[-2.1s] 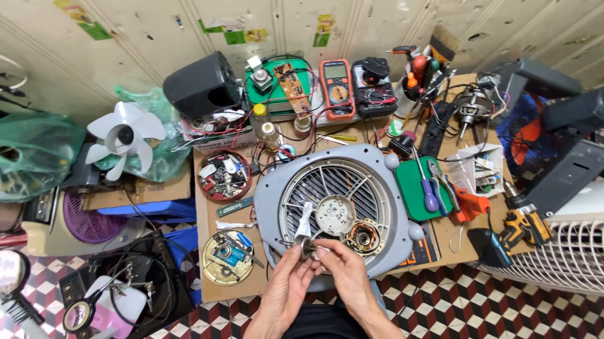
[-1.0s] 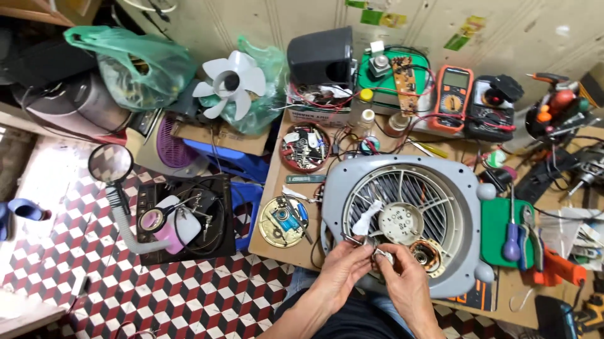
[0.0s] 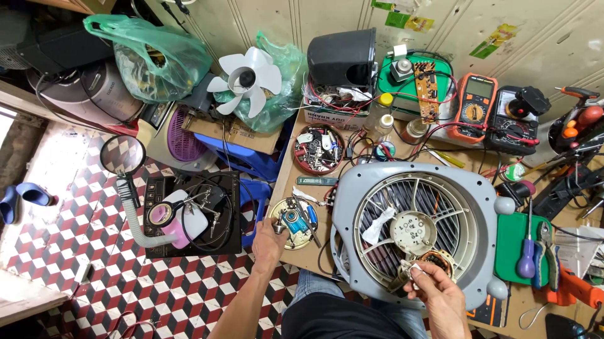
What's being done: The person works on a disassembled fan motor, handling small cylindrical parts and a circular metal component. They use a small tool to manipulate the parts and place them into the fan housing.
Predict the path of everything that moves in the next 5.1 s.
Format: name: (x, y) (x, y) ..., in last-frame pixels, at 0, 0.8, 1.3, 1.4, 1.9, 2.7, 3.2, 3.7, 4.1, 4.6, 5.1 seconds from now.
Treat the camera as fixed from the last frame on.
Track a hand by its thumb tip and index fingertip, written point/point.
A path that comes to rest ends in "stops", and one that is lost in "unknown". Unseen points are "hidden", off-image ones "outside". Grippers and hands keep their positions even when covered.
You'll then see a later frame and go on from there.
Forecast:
cylindrical metal rotor with shaft: (279, 226) (275, 230) hidden hidden hidden hidden hidden hidden hidden (285, 237) (285, 237)
round metal bearing cap: hidden hidden hidden hidden hidden (282, 214) (285, 213) (289, 211) (284, 214) (326, 228) (417, 258)
small dark ring bearing: hidden hidden hidden hidden hidden hidden hidden hidden hidden (403, 238) (451, 248)
crumpled white tissue: (412, 268) (435, 274) (448, 287) (446, 286) (446, 286) (438, 282) (435, 279) (436, 286) (437, 285) (426, 276) (480, 279)
left hand: (286, 230)/(273, 220) (287, 236)/(269, 220) (291, 231)/(282, 214) (296, 231)/(289, 213) (296, 228)/(289, 215) (288, 218)/(282, 204) (291, 212)/(283, 210) (295, 216)/(286, 211) (293, 218)/(289, 217) (383, 247)/(387, 236) (451, 257)/(453, 243)
right hand: (417, 271)/(413, 265) (435, 281)/(436, 270) (450, 293)/(449, 286) (448, 292)/(447, 286) (447, 292)/(447, 286) (440, 287)/(439, 278) (445, 282)/(438, 275) (446, 285)/(443, 281) (446, 284)/(441, 279) (428, 249)/(411, 240) (467, 257)/(451, 242)

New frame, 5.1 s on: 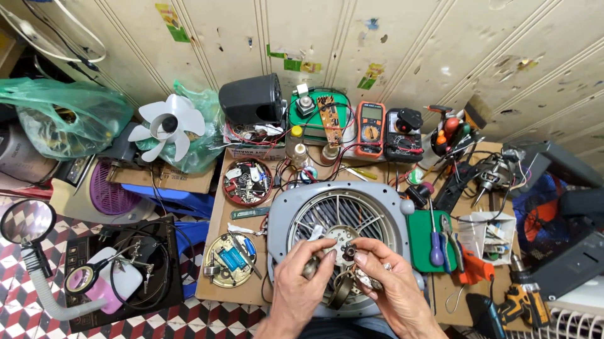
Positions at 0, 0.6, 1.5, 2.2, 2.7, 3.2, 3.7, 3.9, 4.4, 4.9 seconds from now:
round metal bearing cap: (311, 267) (345, 267) (352, 273) (343, 275) (344, 266) (346, 265) (347, 265) (347, 263) (351, 265) (352, 269)
small dark ring bearing: (349, 252) (368, 243) (369, 253) (349, 272) hidden hidden hidden (347, 262) (351, 265) (352, 269)
crumpled white tissue: (374, 275) (400, 257) (399, 263) (383, 278) hidden hidden hidden (383, 268) (375, 268) (374, 271)
left hand: (338, 260)/(337, 248) (365, 253)/(362, 247) (339, 263)/(353, 244) (329, 271)/(342, 250) (330, 270)/(340, 256) (332, 268)/(340, 253) (332, 268)/(342, 253) (332, 266)/(341, 252) (357, 272)/(344, 253) (355, 273)/(346, 256)
right hand: (360, 257)/(350, 247) (376, 255)/(371, 238) (373, 263)/(371, 247) (358, 281)/(354, 263) (353, 278)/(347, 261) (355, 273)/(352, 258) (355, 271)/(352, 257) (361, 269)/(357, 253) (364, 261)/(355, 256) (362, 266)/(356, 261)

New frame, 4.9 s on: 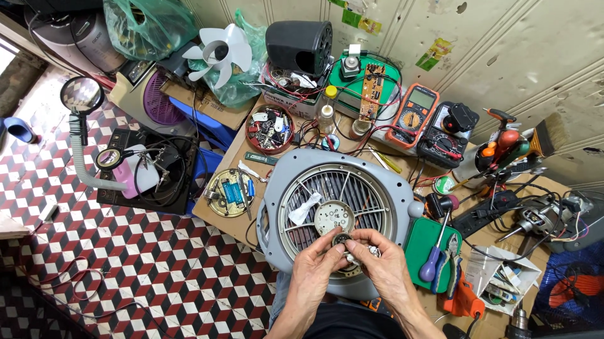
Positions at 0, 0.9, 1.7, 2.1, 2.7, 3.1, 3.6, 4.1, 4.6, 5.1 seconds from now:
round metal bearing cap: (341, 243) (341, 244) (341, 243) (344, 242) (363, 291) (373, 302) (379, 304) (381, 307) (387, 303) (378, 264)
small dark ring bearing: (341, 243) hidden hidden hidden (363, 280) (373, 293) (379, 295) (381, 298) (386, 294) hidden
crumpled white tissue: (362, 254) (360, 254) (358, 253) (361, 253) hidden hidden hidden hidden hidden (401, 284)
left hand: (340, 247)/(340, 229) (340, 247)/(340, 237) (341, 245)/(342, 237) (341, 246)/(343, 238) (355, 282)/(350, 274) (363, 302)/(361, 295) (372, 303)/(367, 297) (375, 301)/(367, 299) (382, 298)/(376, 294) (371, 274)/(368, 257)
right hand: (351, 244)/(348, 238) (348, 245)/(345, 242) (348, 243)/(347, 242) (349, 245)/(349, 242) (372, 285)/(381, 283) (380, 296)/(387, 288) (386, 298)/(393, 298) (393, 304)/(396, 301) (394, 300)/(401, 298) (388, 271)/(395, 264)

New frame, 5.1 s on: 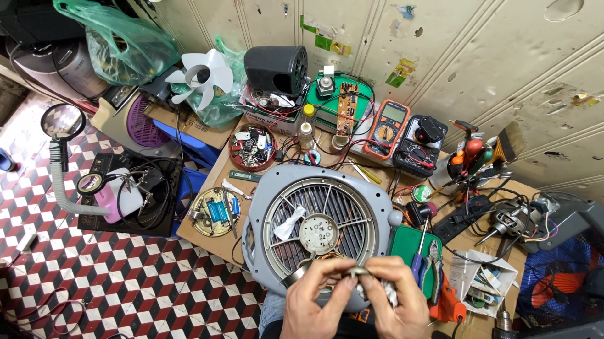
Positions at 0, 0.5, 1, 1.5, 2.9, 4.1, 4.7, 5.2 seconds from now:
round metal bearing cap: (357, 273) (345, 257) (339, 254) (338, 255) stops
crumpled white tissue: (379, 291) (364, 276) (355, 270) (351, 270) (351, 273) (349, 276) stops
left hand: (350, 282)/(347, 266) (343, 265)/(346, 252) (337, 258)/(339, 253) (336, 259)/(338, 257) stops
right hand: (367, 279)/(373, 271) (354, 263)/(352, 256) (346, 256)/(344, 256) (345, 257)/(343, 258) stops

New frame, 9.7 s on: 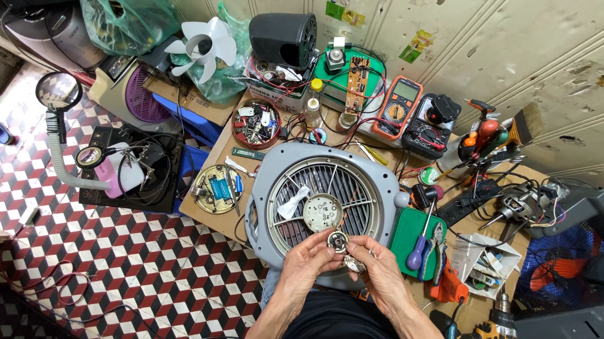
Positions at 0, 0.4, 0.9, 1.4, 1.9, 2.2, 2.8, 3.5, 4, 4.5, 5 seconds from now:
round metal bearing cap: (337, 242) (335, 242) (335, 243) (334, 244) (333, 243) (331, 246) (333, 246) (322, 241) (219, 193) (222, 181) (227, 179)
crumpled white tissue: (353, 264) (352, 264) (351, 265) (350, 265) (349, 265) (347, 265) (348, 264) (347, 254) (359, 249) (363, 276) (340, 269)
left hand: (332, 248)/(335, 230) (331, 246)/(334, 231) (330, 246)/(335, 232) (332, 247)/(335, 233) (331, 248)/(335, 234) (332, 245)/(334, 237) (324, 239)/(335, 239) (309, 237)/(317, 235) (213, 193)/(214, 189) (219, 177)/(220, 176) (328, 262)/(342, 243)
right hand: (351, 245)/(346, 243) (350, 246)/(346, 244) (349, 246)/(345, 246) (348, 247)/(345, 246) (347, 246)/(344, 247) (346, 248)/(343, 250) (346, 246)/(343, 248) (348, 244)/(340, 242) (355, 252)/(352, 245) (358, 273)/(359, 270) (350, 267)/(347, 265)

